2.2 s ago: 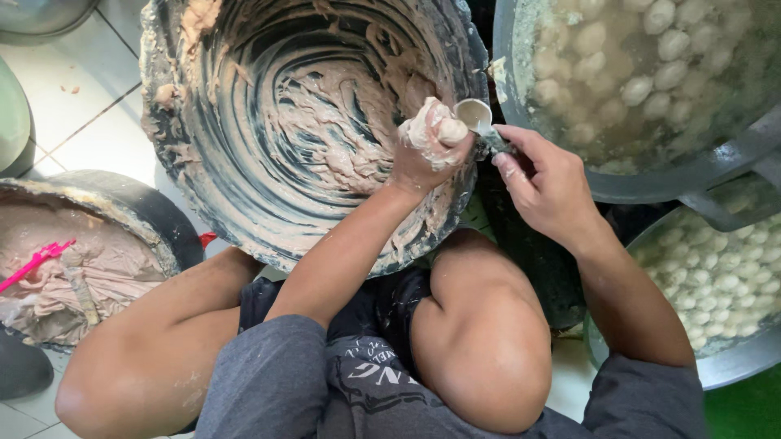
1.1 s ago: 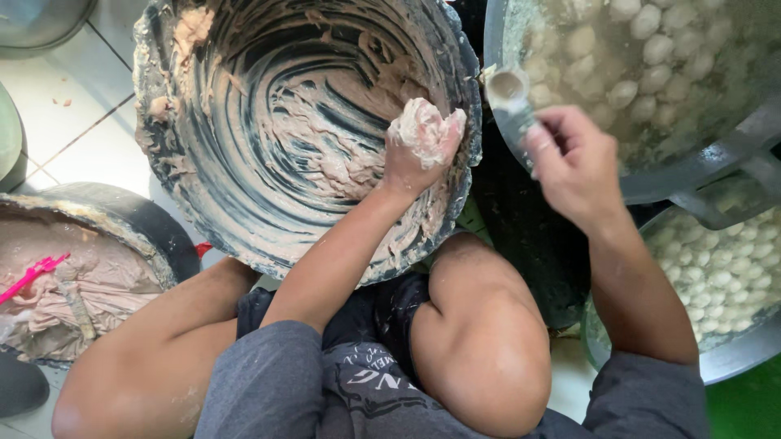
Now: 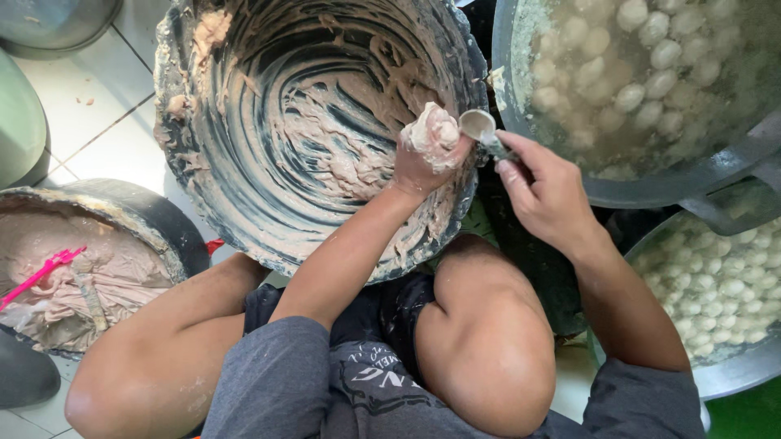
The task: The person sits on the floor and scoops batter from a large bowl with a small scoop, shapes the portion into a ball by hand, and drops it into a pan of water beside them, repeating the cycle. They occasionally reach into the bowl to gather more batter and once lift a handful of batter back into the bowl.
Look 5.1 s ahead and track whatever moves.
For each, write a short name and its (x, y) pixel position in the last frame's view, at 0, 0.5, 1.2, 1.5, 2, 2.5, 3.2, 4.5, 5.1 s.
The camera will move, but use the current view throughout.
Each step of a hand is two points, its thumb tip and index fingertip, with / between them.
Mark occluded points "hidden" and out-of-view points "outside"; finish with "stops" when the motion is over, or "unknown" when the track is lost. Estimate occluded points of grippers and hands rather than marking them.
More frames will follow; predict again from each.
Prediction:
small scoop with wrapped handle: (484, 133) (527, 86) (474, 153) (510, 138) (677, 95) (487, 157) (600, 114) (547, 147) (503, 162)
left hand: (465, 133)/(455, 128) (439, 127)/(436, 114) (470, 150)/(458, 144) (397, 125)/(391, 98) (437, 171)/(429, 175) (473, 155)/(459, 149) (448, 139)/(444, 143) (457, 142)/(443, 147) (436, 156)/(433, 138)
right hand: (507, 163)/(507, 132) (537, 120)/(534, 92) (493, 178)/(492, 153) (525, 166)/(522, 143) (653, 142)/(685, 108) (509, 190)/(510, 162) (600, 142)/(615, 122) (553, 179)/(557, 155) (516, 190)/(514, 162)

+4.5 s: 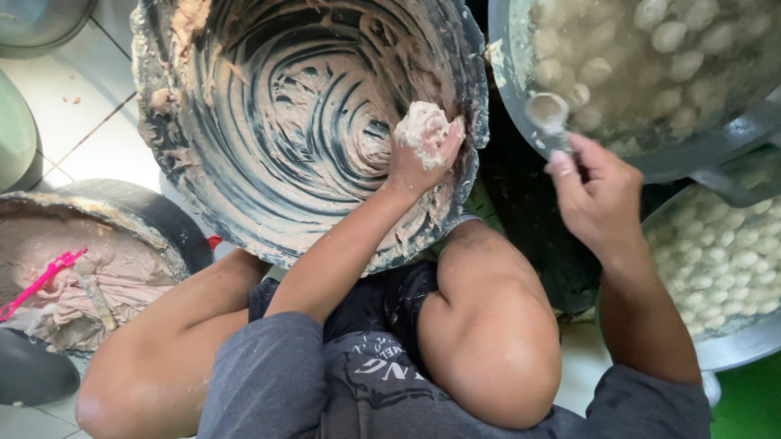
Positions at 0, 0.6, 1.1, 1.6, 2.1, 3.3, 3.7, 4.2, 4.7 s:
small scoop with wrapped handle: (550, 123) (505, 142) (547, 121) (479, 144) (665, 44) (620, 46) (477, 155) (625, 92) (479, 217)
left hand: (455, 122)/(441, 129) (434, 138)/(431, 120) (460, 132)/(446, 141) (447, 125)/(438, 105) (447, 109)/(440, 105) (449, 129)/(440, 135) (467, 143)/(458, 135) (434, 89)/(428, 56) (414, 158)/(401, 157)
right hand: (557, 157)/(561, 131) (518, 171)/(516, 142) (555, 154)/(561, 124) (501, 168)/(492, 142) (648, 96)/(663, 70) (611, 90)/(624, 67) (497, 182)/(494, 155) (614, 127)/(624, 102) (520, 279)/(521, 202)

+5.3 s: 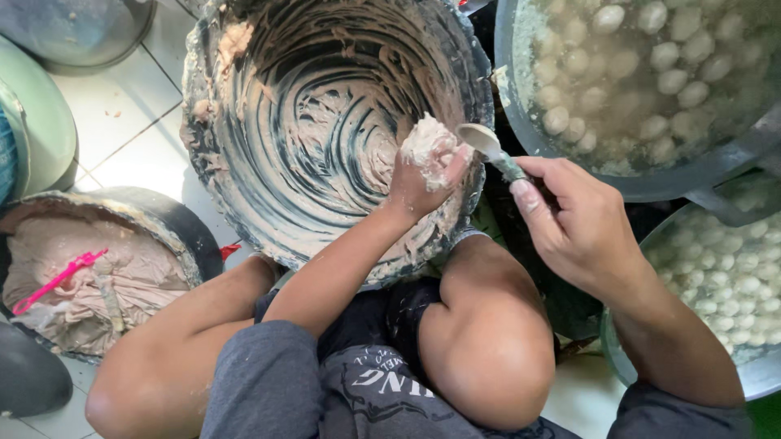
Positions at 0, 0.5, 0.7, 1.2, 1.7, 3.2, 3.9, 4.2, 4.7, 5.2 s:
small scoop with wrapped handle: (489, 149) (479, 170) (531, 143) (660, 97) (481, 172) (627, 118) (479, 172) (483, 176) (637, 122) (490, 171)
left hand: (461, 152)/(452, 152) (453, 162)/(447, 153) (416, 148)/(408, 124) (461, 146)/(448, 160) (461, 166)/(457, 147) (438, 119)/(424, 95) (467, 173)/(455, 163) (442, 169)/(433, 150) (449, 161)/(440, 179) (480, 169)/(469, 162)
right hand: (516, 188)/(510, 157) (498, 191)/(489, 167) (548, 166)/(540, 144) (636, 140)/(644, 125) (500, 193)/(491, 176) (620, 155)/(637, 130) (496, 202)/(493, 172) (500, 196)/(493, 175) (636, 152)/(654, 135) (508, 199)/(506, 172)

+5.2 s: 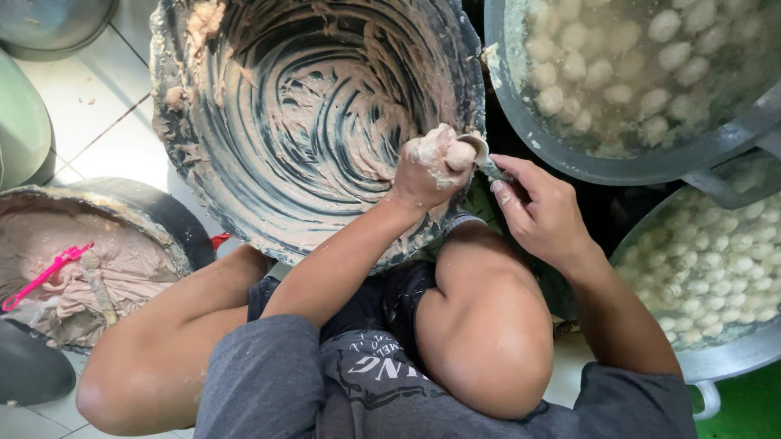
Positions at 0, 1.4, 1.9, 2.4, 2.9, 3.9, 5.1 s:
small scoop with wrapped handle: (481, 157) (468, 138) (607, 15) hidden hidden (506, 16) (592, 36)
left hand: (471, 154)/(460, 147) (434, 129)/(430, 107) (418, 144)/(406, 115) (22, 190)/outside (162, 251)/(173, 242) unknown
right hand: (500, 187)/(498, 159) (488, 160)/(481, 145) (606, 59)/(625, 26) (557, 48)/(569, 21) (494, 57)/(507, 40) (499, 53)/(528, 21) (590, 78)/(609, 56)

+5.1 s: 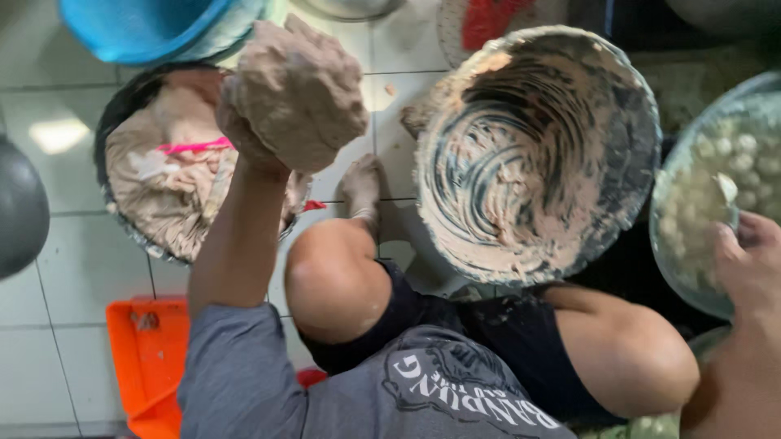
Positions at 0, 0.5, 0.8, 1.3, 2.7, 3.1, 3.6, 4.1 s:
small scoop with wrapped handle: (729, 198) (721, 230) (714, 244) (647, 227) (621, 219) (714, 188) (651, 204) (673, 195)
large lump of pink batter: (299, 95) (568, 200) (551, 192) hidden hidden hidden hidden hidden
left hand: (292, 60)/(317, 36) (591, 180)/(574, 153) (569, 179)/(547, 167) (625, 212)/(607, 207) (603, 219)/(602, 202) (578, 210)/(562, 208) (616, 204)/(603, 200) (583, 219)/(579, 197)
right hand: (720, 220)/(731, 214) (706, 251)/(724, 238) (703, 266)/(718, 252) (665, 252)/(656, 235) (636, 242)/(628, 224) (706, 211)/(715, 196) (661, 231)/(666, 215) (671, 221)/(670, 207)

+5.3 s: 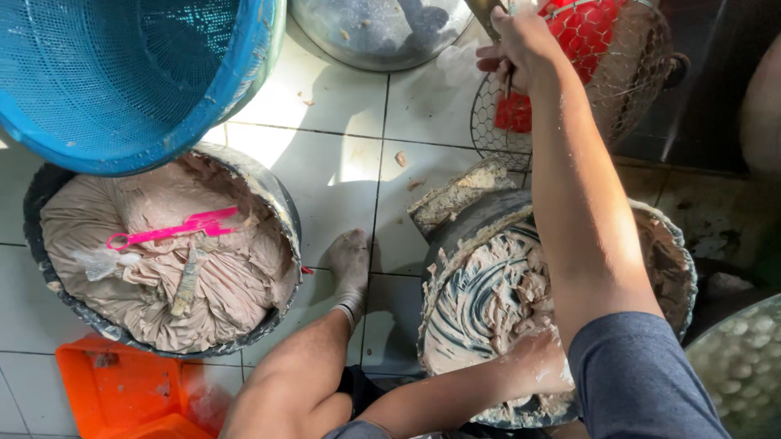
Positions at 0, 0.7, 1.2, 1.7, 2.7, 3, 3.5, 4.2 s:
small scoop with wrapped handle: hidden (686, 79) outside hidden hidden outside outside hidden
wire skimmer with wooden handle: (549, 67) (630, 139) outside outside outside outside outside outside
left hand: (579, 376)/(571, 353) (592, 403)/(592, 368) (579, 421)/(584, 390) (589, 404)/(589, 374) (606, 396)/(606, 365) (600, 396)/(600, 367) (563, 354)/(559, 330) (593, 325)/(585, 300)
right hand: outside/(488, 11) (668, 58)/(609, 64) (723, 408)/outside outside outside outside outside outside

